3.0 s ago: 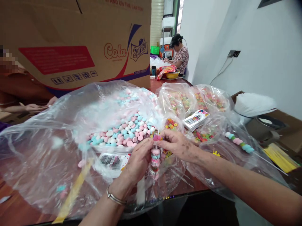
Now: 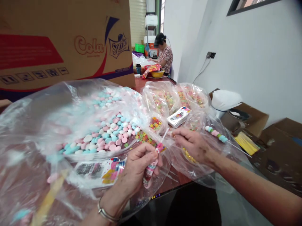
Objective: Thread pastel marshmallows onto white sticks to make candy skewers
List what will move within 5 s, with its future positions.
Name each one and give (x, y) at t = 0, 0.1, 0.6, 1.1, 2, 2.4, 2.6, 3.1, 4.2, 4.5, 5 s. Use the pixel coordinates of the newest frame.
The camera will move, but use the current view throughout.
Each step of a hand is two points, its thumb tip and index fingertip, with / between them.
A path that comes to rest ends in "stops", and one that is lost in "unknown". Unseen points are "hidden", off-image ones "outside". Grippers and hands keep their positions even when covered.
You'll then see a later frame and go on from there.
pink and blue marshmallow skewer: (150, 170) (149, 171) (139, 170) (141, 172) (134, 190) (129, 165) (124, 143) (135, 142) hidden hidden hidden
clear printed candy wrapper: (151, 169) (149, 169) (139, 168) (141, 171) (133, 190) (129, 166) (125, 145) (134, 144) hidden hidden hidden
clear printed candy wrapper: hidden hidden hidden hidden hidden hidden hidden hidden (90, 182) (90, 182) (111, 171)
gold twist tie: (170, 133) (162, 144) (148, 149) (147, 150) (140, 156) (137, 159) (134, 161) (130, 154) hidden hidden hidden
left hand: (158, 152)/(155, 158) (159, 152)/(154, 158) (146, 148)/(143, 154) (151, 151)/(148, 153) (154, 186)/(155, 187) (152, 152)/(153, 149) (109, 128)/(135, 133) (119, 134)/(140, 148) unknown
right hand: (176, 137)/(173, 139) (163, 147)/(160, 149) (152, 150)/(151, 153) (152, 160)/(149, 157) (154, 175)/(156, 178) (151, 135)/(151, 141) (141, 152)/(143, 162) (138, 153)/(135, 159) (161, 147)/(157, 147) (162, 151)/(157, 153) (134, 164)/(133, 152)

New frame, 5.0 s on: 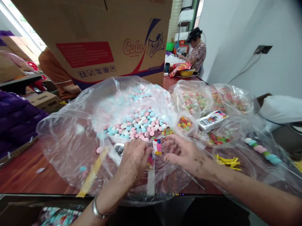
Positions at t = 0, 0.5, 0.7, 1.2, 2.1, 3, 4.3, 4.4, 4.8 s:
pastel marshmallow skewer with green rings: (262, 150) (262, 150) (262, 150) (250, 149) (222, 148) (205, 146) (201, 149) (202, 151) (205, 157)
clear printed candy wrapper: (152, 154) (172, 152) (174, 152) (189, 148) (181, 153) (175, 153) (175, 149) (176, 150) (176, 157)
left hand: (148, 148)/(146, 155) (168, 151)/(162, 158) (170, 148)/(164, 159) (172, 153)/(172, 158) (169, 155)/(168, 162) (167, 152)/(162, 165) (168, 148)/(161, 161) (169, 148)/(161, 160) (167, 154)/(158, 163)
right hand: (167, 154)/(165, 143) (176, 146)/(183, 154) (179, 145)/(190, 154) (250, 135)/(241, 134) (268, 162)/(254, 153) (246, 154)/(231, 148) (249, 166)/(228, 155) (250, 168)/(227, 157) (247, 164)/(231, 157)

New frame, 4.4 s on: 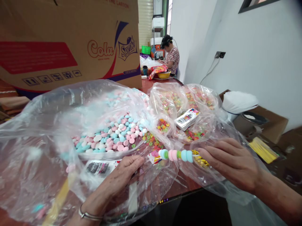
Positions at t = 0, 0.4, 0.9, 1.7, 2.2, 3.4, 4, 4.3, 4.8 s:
pastel marshmallow skewer with green rings: (176, 155) (178, 162) (175, 159) (179, 153) (173, 158) (161, 170) (153, 181) (147, 179) (144, 188)
clear printed candy wrapper: (148, 161) (149, 169) (146, 170) (142, 170) (142, 172) (148, 183) (147, 187) (147, 180) (145, 185)
left hand: (147, 157)/(140, 172) (145, 164)/(137, 177) (143, 165)/(140, 181) (138, 168)/(137, 180) (138, 169)/(141, 180) (154, 186)/(154, 187) (161, 171)/(161, 173) (161, 192)/(160, 184) (159, 153)/(163, 168)
right hand: (216, 163)/(198, 156) (214, 159)/(201, 156) (204, 156)/(195, 153) (206, 152)/(199, 150) (201, 154)/(193, 154) (186, 160)/(182, 162) (171, 163)/(172, 168) (169, 162)/(170, 164) (162, 148)/(155, 133)

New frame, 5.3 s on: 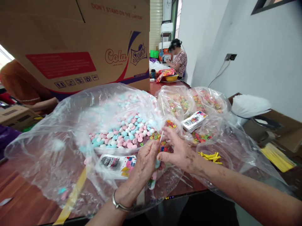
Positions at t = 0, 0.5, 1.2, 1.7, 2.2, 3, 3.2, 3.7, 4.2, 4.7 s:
pastel marshmallow skewer with green rings: (154, 173) (153, 177) (153, 183) (154, 189) (157, 184) (162, 178) (161, 178) (165, 181) (169, 188) (163, 179)
clear printed candy wrapper: (154, 171) (153, 175) (154, 181) (155, 188) (167, 157) (162, 176) (161, 176) (166, 179) (169, 186) (163, 177)
gold twist tie: hidden hidden hidden hidden hidden (206, 147) (206, 145) (211, 139) (174, 156) (165, 152)
left hand: (160, 142)/(162, 153) (162, 152)/(162, 159) (168, 160)/(167, 172) (174, 175)/(171, 186) (166, 158)/(165, 166) (171, 157)/(169, 166) (170, 157)/(169, 166) (173, 159)/(172, 168) (174, 159)/(175, 168) (168, 153)/(163, 161)
right hand: (158, 156)/(159, 134) (164, 158)/(163, 150) (171, 151)/(170, 158) (176, 176)/(175, 175) (206, 147)/(208, 153) (210, 146)/(202, 144) (213, 144)/(211, 149) (219, 141)/(214, 140) (182, 158)/(178, 156) (171, 162)/(167, 162)

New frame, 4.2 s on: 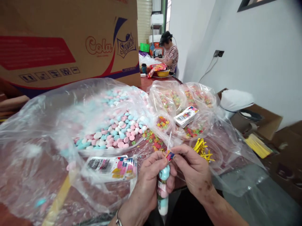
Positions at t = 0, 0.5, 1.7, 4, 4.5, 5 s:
pastel marshmallow skewer with green rings: (163, 188) (156, 179) (150, 196) hidden hidden hidden
clear printed candy wrapper: (163, 186) (156, 177) (150, 196) hidden hidden hidden
gold twist tie: (168, 154) (158, 150) hidden hidden hidden hidden
clear bowl of gold twist ties: (204, 151) (204, 151) (204, 151) (191, 148) (195, 149) (199, 148)
left hand: (168, 158)/(169, 166) (161, 152)/(156, 160) (164, 176)/(166, 175) (157, 178)/(163, 164) (170, 172)/(177, 164) (179, 166)/(181, 166)
right hand: (175, 155)/(171, 153) (165, 160)/(161, 161) (163, 175)/(159, 172) (200, 140)/(197, 142) (202, 139)/(199, 140) (205, 139)/(204, 143)

